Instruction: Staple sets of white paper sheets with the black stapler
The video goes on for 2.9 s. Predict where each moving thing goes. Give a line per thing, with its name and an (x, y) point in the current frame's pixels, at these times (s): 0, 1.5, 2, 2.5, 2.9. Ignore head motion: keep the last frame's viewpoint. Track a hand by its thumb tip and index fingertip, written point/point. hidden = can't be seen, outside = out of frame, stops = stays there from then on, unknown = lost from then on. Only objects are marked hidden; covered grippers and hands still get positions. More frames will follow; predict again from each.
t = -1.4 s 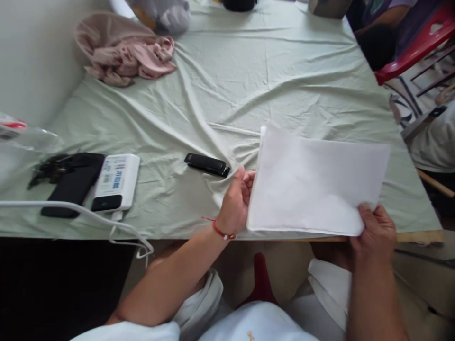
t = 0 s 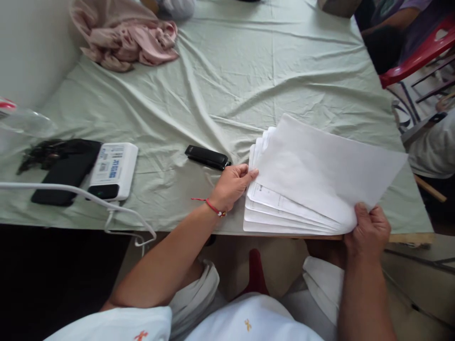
stack of white paper sheets: (323, 178) (340, 185) (331, 214) (326, 182) (311, 176)
left hand: (272, 171)/(253, 181) (260, 181)/(255, 183) (260, 190)/(261, 181) (263, 179)/(252, 181) (257, 161)/(241, 187)
right hand: (356, 202)/(358, 201) (333, 208)/(350, 203) unknown

